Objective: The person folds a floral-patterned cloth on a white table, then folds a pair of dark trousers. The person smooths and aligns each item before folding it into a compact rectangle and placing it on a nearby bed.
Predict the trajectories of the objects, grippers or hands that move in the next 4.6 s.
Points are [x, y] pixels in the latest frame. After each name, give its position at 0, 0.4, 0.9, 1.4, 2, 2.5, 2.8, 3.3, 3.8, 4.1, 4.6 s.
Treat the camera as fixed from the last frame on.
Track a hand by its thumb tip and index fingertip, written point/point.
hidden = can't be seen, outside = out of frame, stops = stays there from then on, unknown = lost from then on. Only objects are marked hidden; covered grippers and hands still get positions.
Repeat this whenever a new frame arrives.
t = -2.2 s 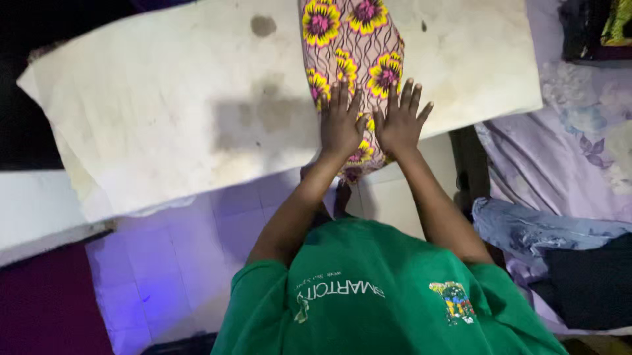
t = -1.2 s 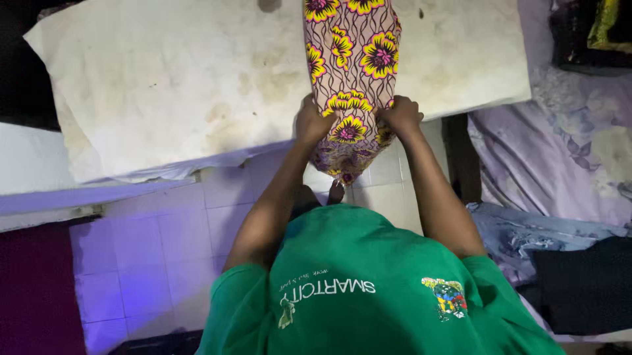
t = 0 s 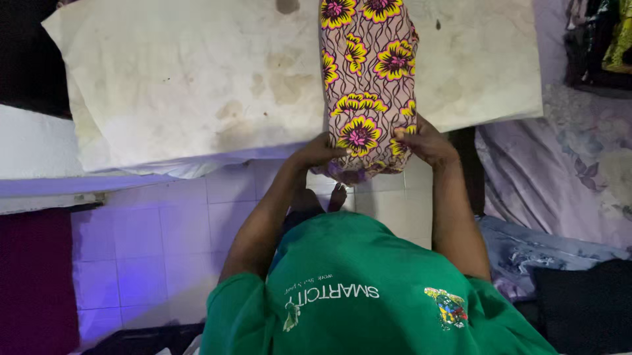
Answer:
pink cloth with yellow flowers: [367, 81] [367, 80] [367, 73] [364, 67] [358, 71] [357, 80] [360, 81] [358, 69] [355, 71] [356, 74] [361, 76]
left hand: [346, 153]/[349, 141] [345, 127]/[354, 123] [346, 33]/[346, 17] [338, 39]/[313, 30] [395, 39]/[384, 36] [408, 49]/[392, 45] [411, 44]/[397, 37] [362, 44]/[341, 25] [333, 129]/[323, 119] [338, 132]/[346, 120] outside
right hand: [396, 138]/[391, 117] [398, 126]/[393, 108] [411, 27]/[407, 17] [415, 68]/[418, 75] [390, 118]/[399, 121] [383, 125]/[385, 125] [389, 135]/[398, 136] [358, 126]/[398, 94] [372, 113]/[377, 111] [386, 96]/[377, 94] outside

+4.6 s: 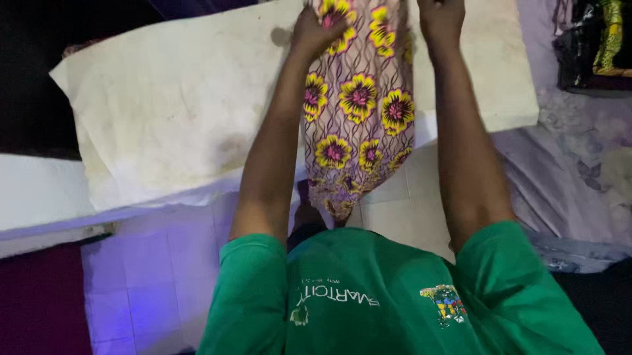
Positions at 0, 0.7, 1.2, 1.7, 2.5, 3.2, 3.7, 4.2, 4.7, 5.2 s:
pink cloth with yellow flowers: [359, 97] [347, 83] [347, 78] [349, 88] [342, 88] [353, 82] [348, 88] [344, 83] [345, 94] [341, 75]
left hand: [347, 25]/[328, 18] [373, 34]/[374, 32] [377, 31]/[363, 27] [394, 18]/[379, 14] [330, 119]/[331, 115] [301, 57]/[305, 61] [327, 130]/[316, 116] [361, 53]/[339, 37] [332, 7]/outside outside
right hand: outside [387, 121]/[389, 113] [359, 134]/[366, 124] [385, 141]/[400, 135] [379, 107]/[369, 105] [435, 75]/[419, 86] [392, 129]/[394, 130] [348, 138]/[348, 131] [363, 145]/[371, 141] [348, 121]/[356, 119]

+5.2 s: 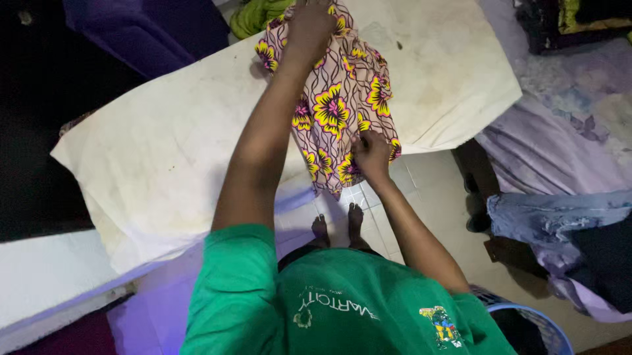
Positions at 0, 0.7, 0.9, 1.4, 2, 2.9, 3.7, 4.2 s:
pink cloth with yellow flowers: [338, 99] [345, 90] [340, 85] [321, 86] [324, 91] [338, 27] [322, 79] [322, 83]
left hand: [328, 27]/[328, 28] [372, 1]/outside outside [317, 134]/[309, 123] [312, 78]/[307, 62] outside [324, 165]/[320, 152] [294, 74]/[285, 72]
right hand: [353, 139]/[360, 136] [394, 130]/[398, 139] [387, 119]/[397, 113] [351, 120]/[352, 124] [347, 72]/[348, 65] outside [375, 148]/[372, 147] [340, 90]/[344, 83]

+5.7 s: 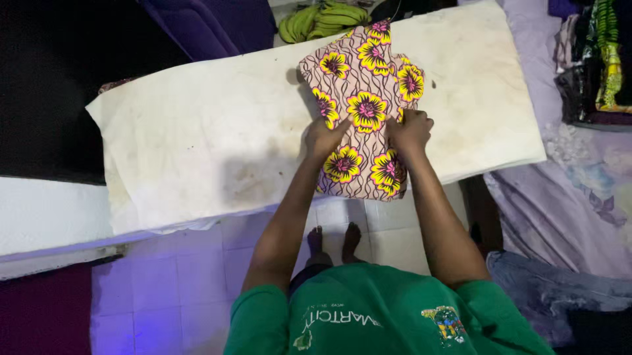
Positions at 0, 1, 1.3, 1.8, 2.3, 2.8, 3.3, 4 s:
pink cloth with yellow flowers: [364, 113] [361, 114] [360, 115] [374, 48] [359, 106] [355, 136] [355, 141] [370, 155]
left hand: [350, 121]/[330, 125] [352, 148]/[350, 126] [335, 120]/[348, 115] outside [334, 167]/[330, 154] [314, 175]/[294, 166] [338, 157]/[320, 146] [344, 189]/[341, 175]
right hand: [387, 119]/[403, 112] [387, 129]/[379, 125] [382, 114]/[373, 114] outside [395, 154]/[393, 157] [399, 176]/[417, 162] [358, 161]/[395, 144] [394, 183]/[396, 166]

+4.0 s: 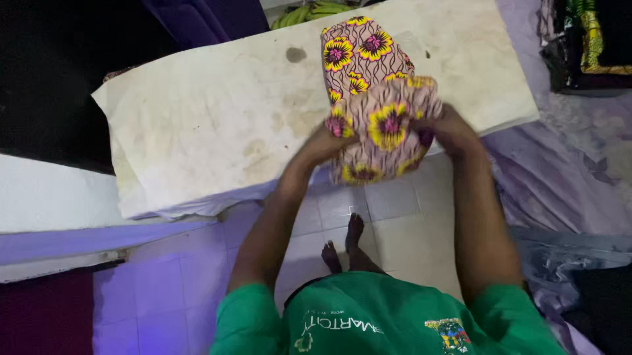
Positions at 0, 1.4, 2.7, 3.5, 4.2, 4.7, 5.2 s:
pink cloth with yellow flowers: [380, 106] [371, 98] [394, 75] [368, 70] [352, 79] [352, 91] [343, 90]
left hand: [357, 142]/[352, 131] [347, 113]/[345, 113] [366, 79]/[354, 46] [343, 21]/[334, 14] [333, 51]/[299, 34] [328, 86]/[315, 87] [351, 91]/[329, 64]
right hand: [407, 126]/[406, 112] [392, 130]/[404, 117] [417, 81]/[434, 51] [407, 28]/[405, 14] [368, 71]/[399, 53] [387, 88]/[389, 80] [372, 69]/[380, 65]

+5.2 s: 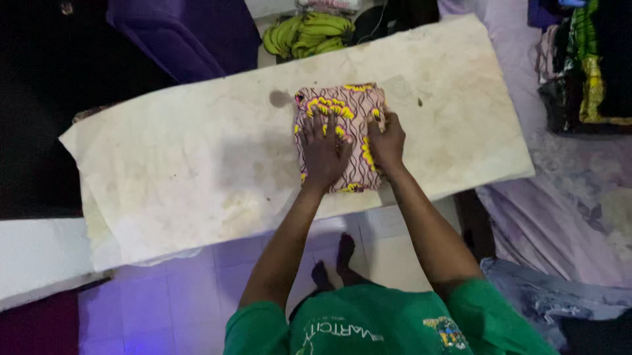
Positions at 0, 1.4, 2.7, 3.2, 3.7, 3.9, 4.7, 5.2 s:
pink cloth with yellow flowers: [342, 136] [343, 134] [573, 263] [603, 276] [598, 243] [596, 227] [621, 216] [612, 234]
left hand: [349, 141]/[328, 113] [334, 131]/[312, 108] [572, 239]/[558, 207] [602, 254]/[590, 236] [613, 222]/[612, 206] [617, 210]/[626, 183] [616, 220]/outside [611, 230]/outside
right hand: [372, 118]/[381, 113] [355, 115]/[389, 99] [610, 282]/outside outside [620, 261]/outside [607, 248]/[624, 261] [630, 220]/outside [609, 238]/outside

